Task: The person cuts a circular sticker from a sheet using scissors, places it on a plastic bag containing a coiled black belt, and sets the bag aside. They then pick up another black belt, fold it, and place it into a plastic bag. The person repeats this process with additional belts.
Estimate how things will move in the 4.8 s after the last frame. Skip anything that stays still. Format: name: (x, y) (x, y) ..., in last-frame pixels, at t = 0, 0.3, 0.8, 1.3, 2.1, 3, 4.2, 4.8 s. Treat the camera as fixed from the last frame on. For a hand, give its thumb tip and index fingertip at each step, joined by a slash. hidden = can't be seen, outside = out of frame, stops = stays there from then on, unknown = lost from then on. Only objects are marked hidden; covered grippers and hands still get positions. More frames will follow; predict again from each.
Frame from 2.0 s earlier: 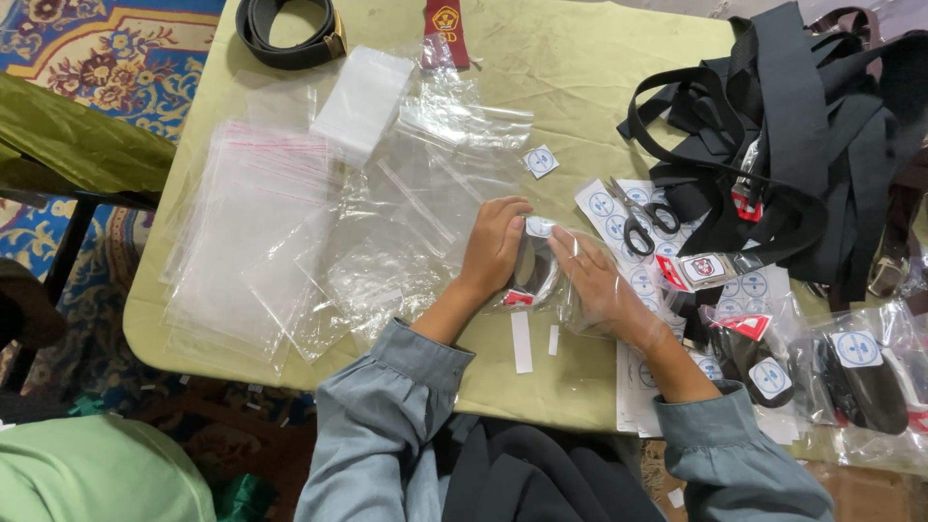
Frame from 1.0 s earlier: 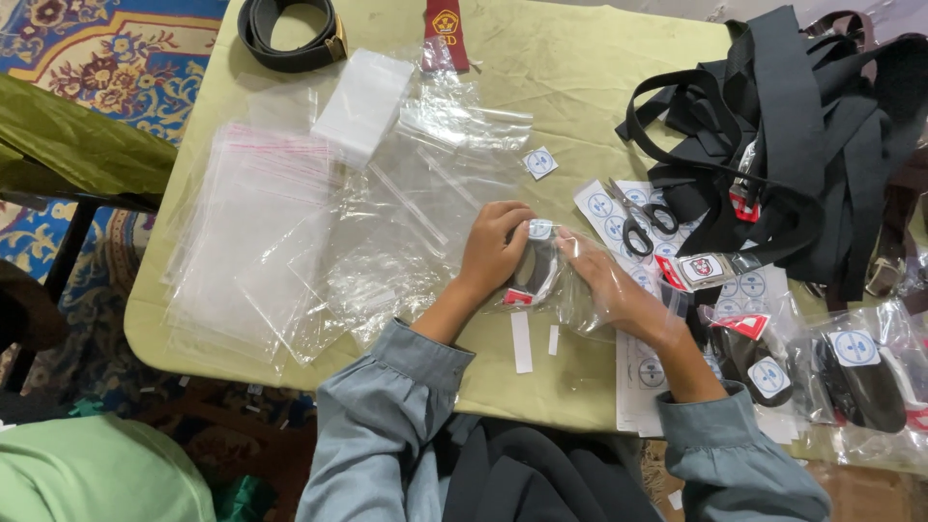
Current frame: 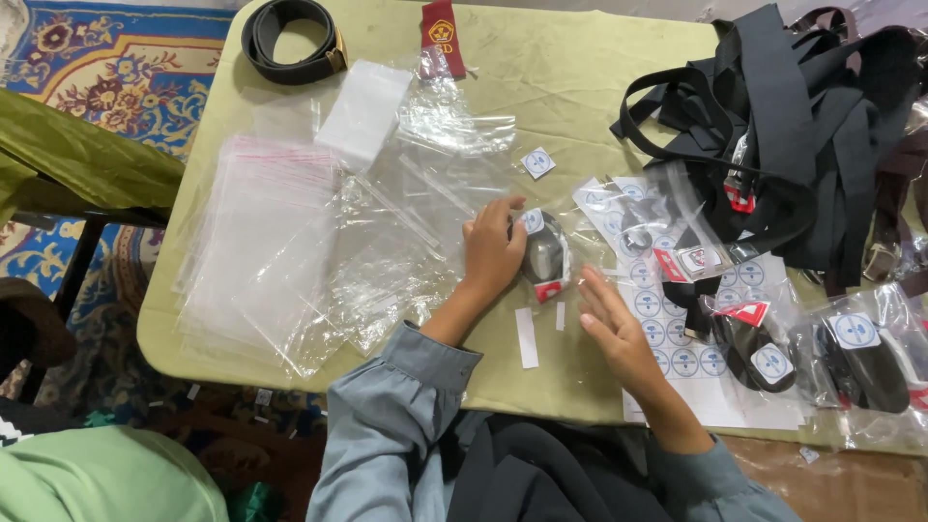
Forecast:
coiled black belt in clear plastic bag: (545, 255) (588, 298) (561, 252) (564, 249) (566, 250) (570, 242) (602, 261) (588, 234)
left hand: (520, 220)/(523, 202) (573, 250)/(581, 243) (525, 202)/(533, 206) (535, 213)/(529, 208) (527, 208)/(511, 194) (531, 211)/(531, 204) (566, 272)/(567, 242) (554, 240)/(555, 211)
right hand: (584, 318)/(586, 274) (650, 316)/(647, 283) (613, 219)/(623, 206) (627, 221)/(626, 219) (636, 221)/(657, 215) (631, 220)/(635, 207) (680, 220)/(671, 216) (661, 233)/(638, 195)

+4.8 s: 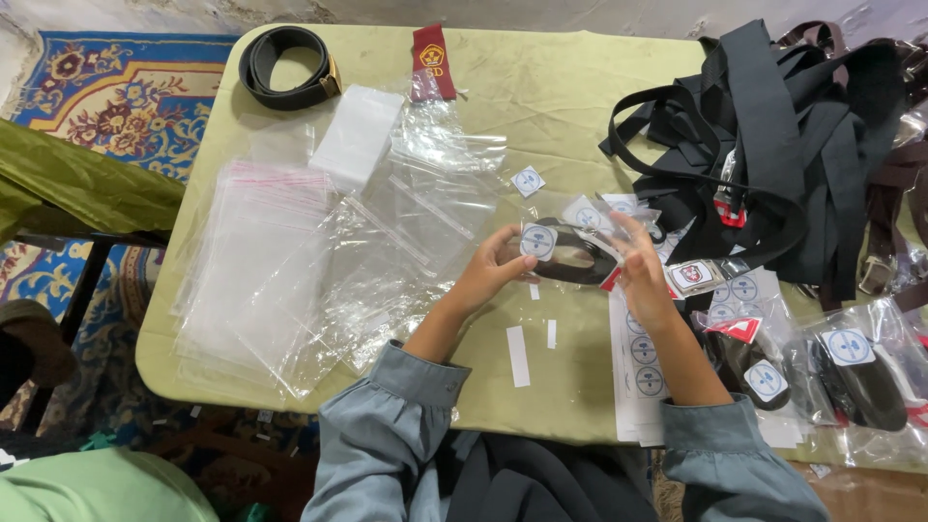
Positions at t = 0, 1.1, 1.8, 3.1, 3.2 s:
coiled black belt in clear plastic bag: (571, 254) (594, 262) (782, 357) (773, 361) (773, 361)
black belt with red-tagged buckle: (779, 246) (779, 246) (779, 246) (681, 275) (674, 275)
left hand: (538, 259)/(540, 231) (536, 256)/(542, 235) (533, 257)/(540, 249) (596, 334)/(617, 295) (605, 332)/(628, 308)
right hand: (644, 252)/(623, 212) (632, 279)/(713, 219) (819, 392)/(925, 409) (619, 336)/(596, 321) (605, 354)/(574, 341)

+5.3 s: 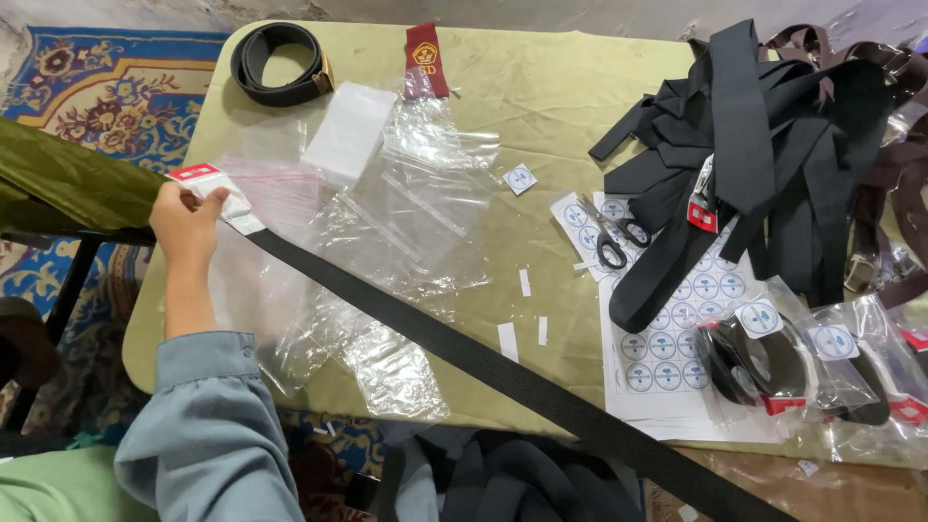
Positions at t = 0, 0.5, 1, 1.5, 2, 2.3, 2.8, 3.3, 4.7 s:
black belt with red-tagged buckle: (486, 362) (467, 382) (480, 375) (470, 257) (461, 244) (466, 228) (455, 235) stops
left hand: (221, 188)/(197, 203) (266, 213)/(225, 195) (674, 490)/(701, 484) (490, 279)/(489, 205) (529, 285)/(540, 240) (515, 286)/(535, 236) (476, 255)/(542, 248) (525, 262)/(526, 278) (539, 282)/(536, 289)

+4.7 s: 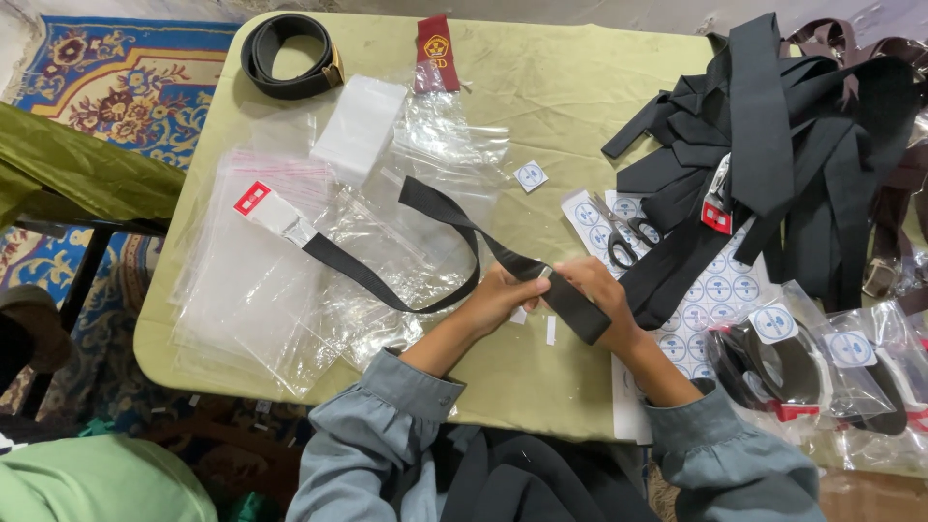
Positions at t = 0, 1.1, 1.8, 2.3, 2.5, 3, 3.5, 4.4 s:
black belt with red-tagged buckle: (467, 228) (458, 233) (452, 210) (460, 213) (455, 219) (447, 213) (445, 213) (471, 218)
left hand: (553, 278)/(549, 285) (523, 254)/(528, 247) (506, 245)/(508, 250) (537, 263)/(522, 250) (536, 254)/(523, 250) (526, 248)/(519, 243) (530, 246)/(521, 251) (549, 274)/(549, 283)
right hand: (564, 283)/(557, 269) (571, 275)/(560, 284) (565, 278)/(566, 288) (569, 274)/(572, 280) (572, 272)/(572, 272) (566, 270)/(573, 242) (576, 277)/(565, 262) (558, 285)/(552, 287)

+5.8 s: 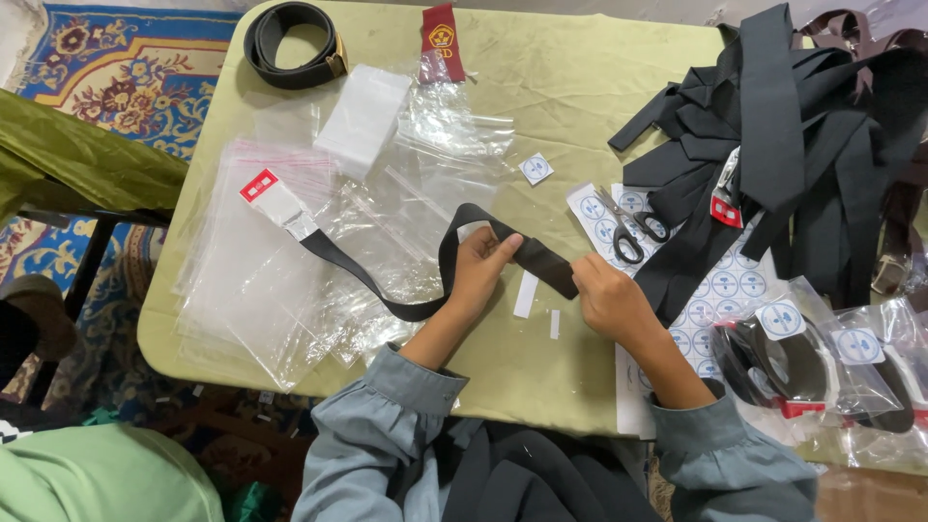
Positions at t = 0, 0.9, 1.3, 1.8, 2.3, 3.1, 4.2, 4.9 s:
black belt with red-tagged buckle: (471, 215) (484, 219) (487, 220) (500, 232) (507, 241) (485, 258) stops
left hand: (520, 237)/(513, 241) (531, 241)/(523, 238) (541, 248)/(535, 238) (553, 269)/(550, 260) (542, 261)/(540, 237) (544, 267)/(523, 268) (552, 271)/(525, 245) (551, 271)/(524, 241)
right hand: (580, 274)/(579, 283) (543, 297)/(566, 246) (543, 301)/(558, 267) (540, 307)/(565, 257) (544, 299)/(555, 268) (554, 279)/(560, 251) (576, 257)/(587, 234) (580, 259)/(589, 238)

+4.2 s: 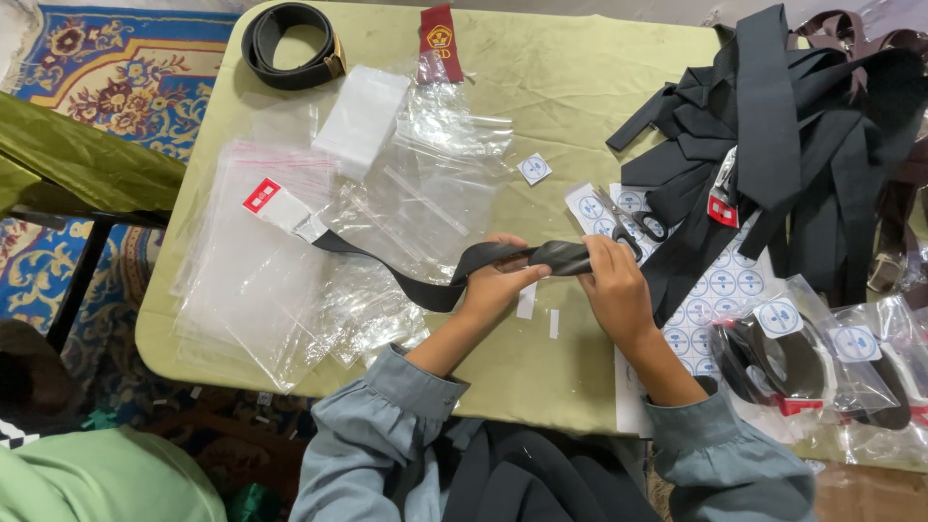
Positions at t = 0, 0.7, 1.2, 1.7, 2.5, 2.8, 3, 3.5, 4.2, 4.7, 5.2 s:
black belt with red-tagged buckle: (486, 255) (482, 254) (477, 254) (490, 271) (475, 239) (478, 233) (507, 244) (522, 247) (517, 259) (511, 242) (525, 242)
left hand: (550, 270)/(523, 245) (549, 270)/(523, 241) (539, 253)/(521, 244) (557, 275)/(544, 262) (498, 229)/(498, 250) (505, 233)/(511, 245) (555, 301)/(558, 263) (550, 289)/(563, 257) (549, 287)/(571, 274) (543, 272)/(541, 240) (558, 297)/(551, 273)
right hand: (574, 257)/(585, 234) (578, 259)/(587, 238) (571, 263)/(578, 235) (542, 280)/(556, 256) (551, 279)/(565, 251) (545, 286)/(562, 252) (553, 286)/(572, 256) (548, 290)/(569, 260) (551, 291)/(585, 230) (562, 285)/(667, 239) (543, 290)/(559, 251)

